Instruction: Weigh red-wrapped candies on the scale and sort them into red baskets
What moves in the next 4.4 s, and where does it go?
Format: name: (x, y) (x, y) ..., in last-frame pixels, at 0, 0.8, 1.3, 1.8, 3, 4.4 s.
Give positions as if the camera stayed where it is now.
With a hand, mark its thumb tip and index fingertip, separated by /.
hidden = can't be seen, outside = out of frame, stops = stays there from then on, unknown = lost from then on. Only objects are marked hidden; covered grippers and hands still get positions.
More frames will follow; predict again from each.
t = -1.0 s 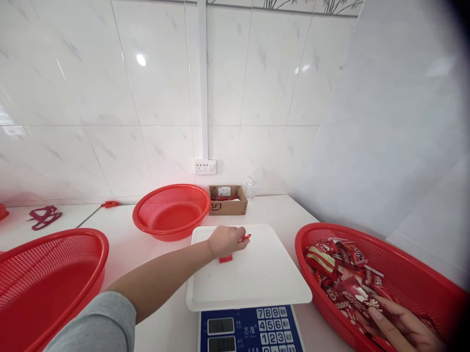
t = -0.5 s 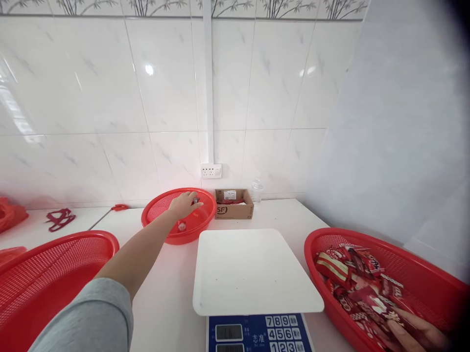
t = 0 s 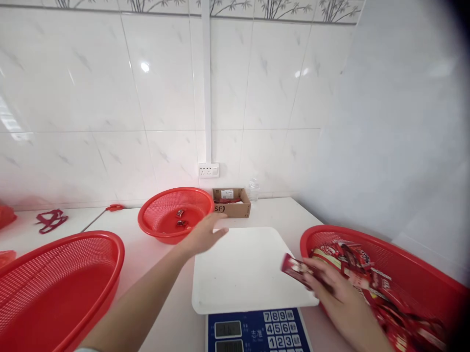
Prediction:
dark red flat candy packet: (297, 270) (235, 251) (235, 251) (235, 251) hidden (238, 248)
red packet with gold stripes: (328, 258) (328, 258) (334, 259) (339, 248) (251, 259) (242, 272)
left hand: (226, 226)/(226, 215) (223, 287)/(229, 263) unknown
right hand: (305, 272)/(300, 263) (391, 319)/(378, 304) (343, 277)/(340, 264) (342, 254)/(338, 251) (252, 283)/(244, 250) (253, 255)/(247, 251)

